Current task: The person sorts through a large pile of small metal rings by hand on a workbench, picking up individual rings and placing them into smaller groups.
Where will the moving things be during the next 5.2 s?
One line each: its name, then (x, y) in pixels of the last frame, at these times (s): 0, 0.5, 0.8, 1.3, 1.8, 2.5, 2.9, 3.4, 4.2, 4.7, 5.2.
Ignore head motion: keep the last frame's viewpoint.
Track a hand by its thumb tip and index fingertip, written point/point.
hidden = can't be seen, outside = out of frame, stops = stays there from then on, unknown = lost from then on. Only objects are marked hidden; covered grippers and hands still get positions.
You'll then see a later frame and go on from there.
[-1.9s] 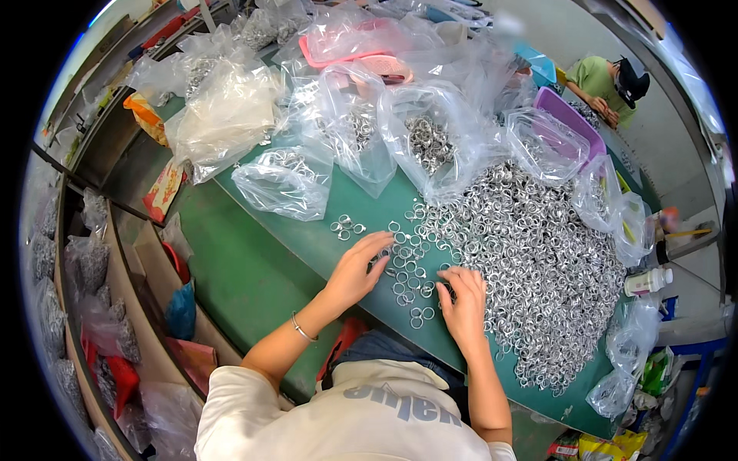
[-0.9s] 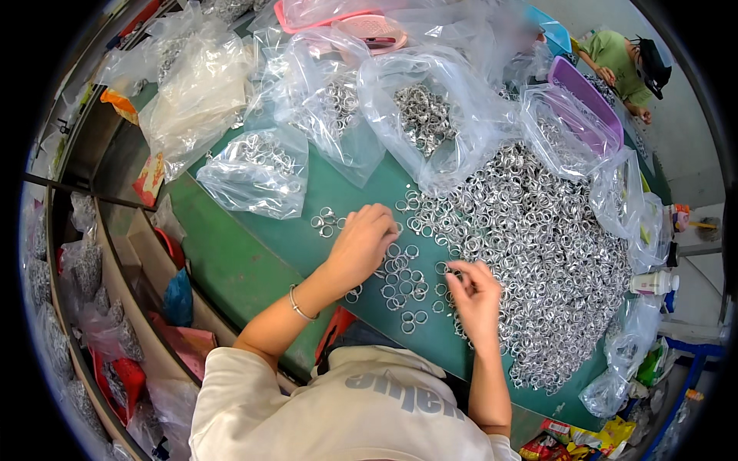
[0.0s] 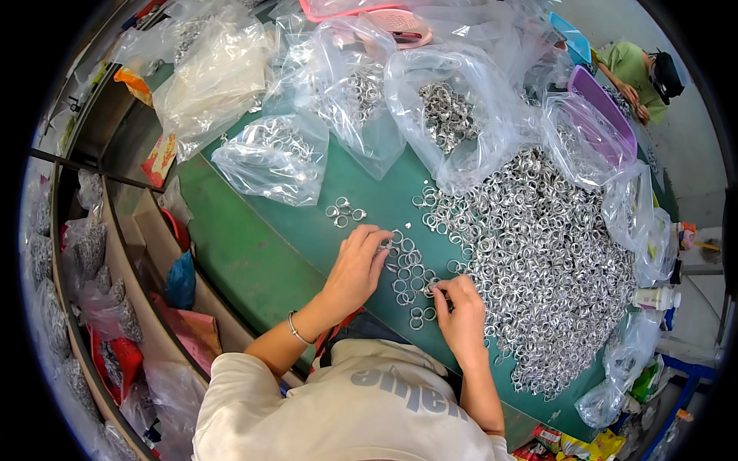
silver metal ring: hidden hidden hidden hidden hidden hidden hidden hidden (445, 326) (472, 318) hidden
left hand: (385, 255)/(392, 235) (392, 253)/(400, 234) (402, 267)/(412, 253) (394, 256)/(399, 251) (368, 245)/(371, 236) (370, 266)/(368, 238) (383, 303)/(391, 259) (403, 319)/(418, 281) (422, 294)/(431, 282) (419, 286)/(430, 271) (405, 267)/(417, 250)
right hand: (436, 292)/(440, 288) (423, 264)/(425, 255) (444, 275)/(446, 268) (448, 283)/(443, 272) (427, 283)/(438, 270) (456, 309)/(448, 298) (412, 325)/(431, 305) (455, 303)/(460, 297) (438, 332)/(449, 322) (484, 307)/(477, 317) (441, 270)/(451, 273)

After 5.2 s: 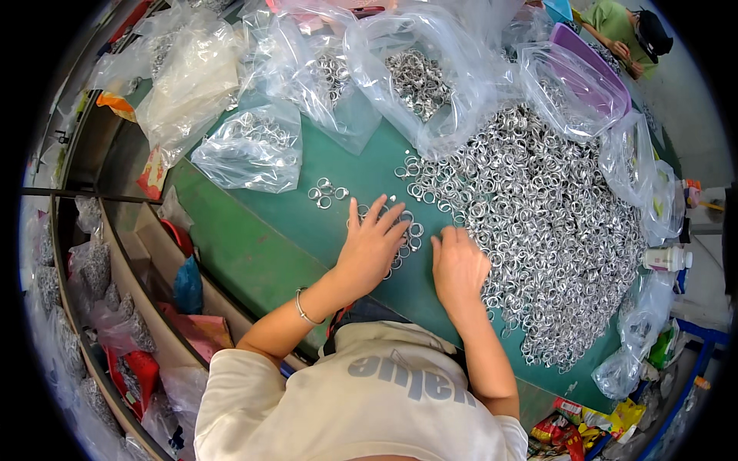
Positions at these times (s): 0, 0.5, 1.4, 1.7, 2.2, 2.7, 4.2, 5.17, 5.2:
silver metal ring: hidden hidden (433, 219) (439, 248) (432, 258) stops
silver metal ring: hidden hidden hidden hidden (438, 219) (463, 235) hidden hidden hidden
left hand: (397, 242)/(406, 223) (397, 241)/(412, 221) (403, 212)/(413, 196) (393, 212)/(406, 200) (384, 210)/(395, 200) (392, 213)/(403, 201) (410, 257)/(425, 241) (397, 218)/(404, 202) (399, 217)/(405, 201)
right hand: (434, 241)/(445, 243) (430, 219)/(436, 202) (437, 222)/(441, 215) (445, 243)/(448, 241) (437, 230)/(438, 219) (458, 236)/(447, 217) (620, 387)/(620, 381) (443, 253)/(446, 243) (441, 251)/(445, 239)

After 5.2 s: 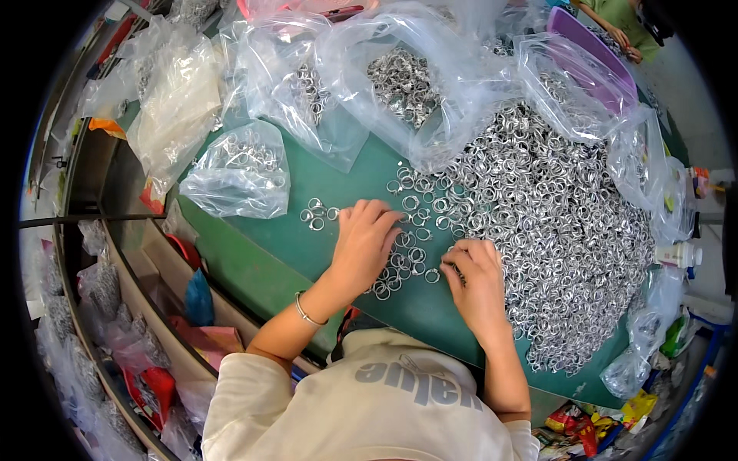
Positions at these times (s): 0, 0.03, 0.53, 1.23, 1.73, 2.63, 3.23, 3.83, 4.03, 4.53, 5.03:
silver metal ring: hidden hidden (471, 229) (470, 242) (424, 243) (418, 259) hidden hidden hidden hidden hidden
left hand: (396, 232)/(402, 216) (398, 232)/(404, 216) (392, 226)/(394, 217) (404, 209)/(412, 191) (368, 239)/(371, 224) (361, 231)/(370, 230) (356, 237)/(360, 230) (386, 270)/(392, 252) (414, 289)/(420, 269) (397, 264)/(399, 251) (397, 215)/(398, 201)
right hand: (446, 267)/(448, 257) (443, 265)/(447, 254) (458, 234)/(461, 214) (471, 226)/(475, 230) (422, 248)/(426, 247) (417, 267)/(428, 249) (435, 279)/(442, 258) (490, 284)/(505, 266) (473, 282)/(486, 264) (429, 279)/(431, 267) (434, 261)/(434, 245)

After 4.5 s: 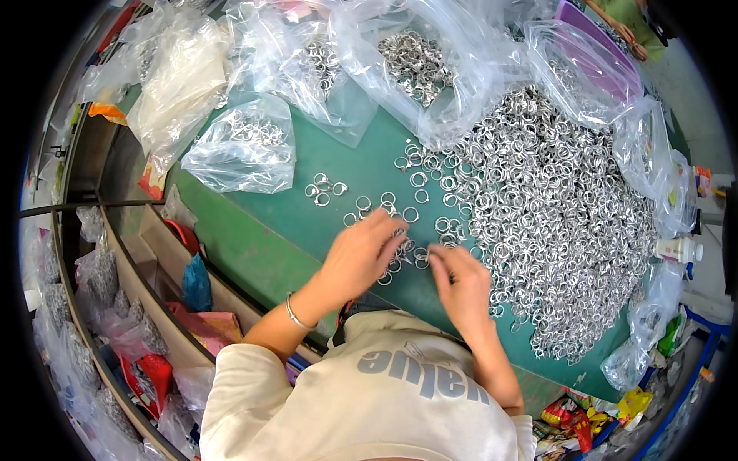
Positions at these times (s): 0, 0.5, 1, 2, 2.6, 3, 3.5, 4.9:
left hand: (401, 243)/(403, 229) (401, 195)/(402, 180) (387, 181)/(389, 169) (384, 191)/(390, 185) (415, 176)/(412, 166) (402, 156)/(415, 157) (403, 176)/(403, 173) (413, 243)/(420, 229)
right hand: (434, 259)/(436, 246) (439, 241)/(438, 225) (439, 237)/(438, 221) (439, 206)/(444, 206) (477, 200)/(466, 193) (445, 187)/(452, 181) (500, 195)/(486, 195) (476, 232)/(467, 234)

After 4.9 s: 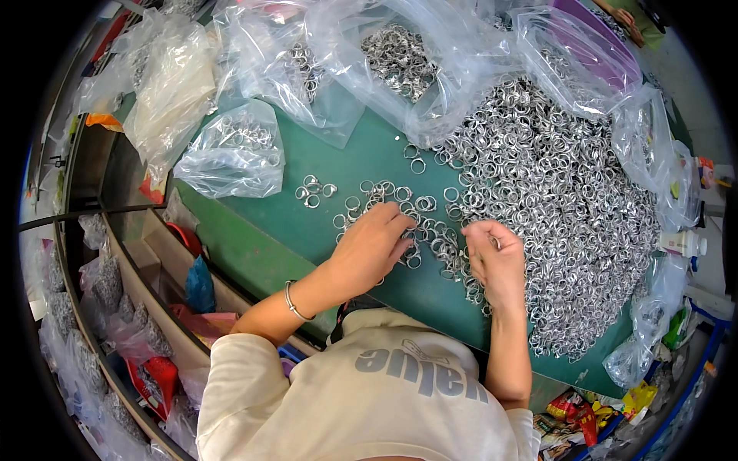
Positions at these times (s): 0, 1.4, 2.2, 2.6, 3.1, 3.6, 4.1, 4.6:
silver metal ring: hidden (449, 246) (452, 250) (453, 250) (455, 263) (422, 222) hidden hidden
left hand: (406, 243)/(412, 228) (444, 258)/(450, 245) (441, 257)/(441, 245) (443, 261)/(444, 255) (443, 271)/(446, 263) (417, 227)/(419, 224) (405, 221)/(407, 211) (408, 218)/(410, 207)
right hand: (470, 231)/(461, 232) (473, 241)/(464, 240) (459, 255)/(462, 250) (462, 250)/(465, 247) (470, 244)/(467, 249) (491, 242)/(476, 235) (452, 230)/(453, 216) (437, 221)/(441, 217)

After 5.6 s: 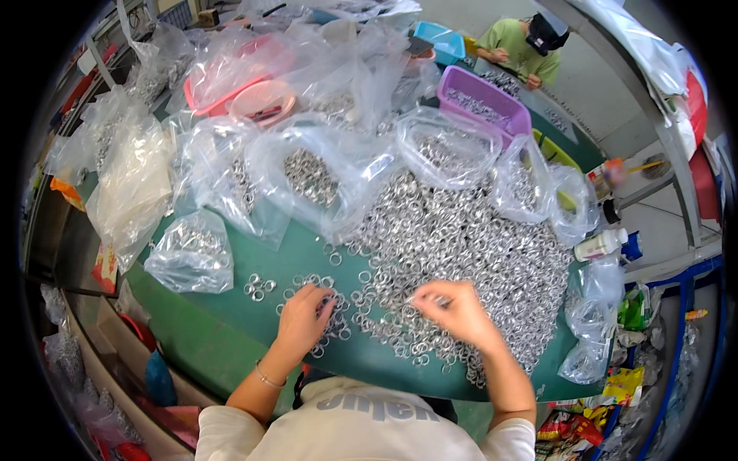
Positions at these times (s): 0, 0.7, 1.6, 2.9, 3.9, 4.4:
left hand: (333, 303)/(330, 295) (337, 294)/(347, 275) (346, 323)/(348, 317) (309, 306)/(308, 302) (347, 331)/(350, 313) (330, 317)/(333, 306)
right hand: (417, 305)/(414, 299) (427, 281)/(422, 273) (381, 290)/(382, 278) (400, 300)/(402, 292) (398, 319)/(407, 301) (369, 348)/(366, 336)

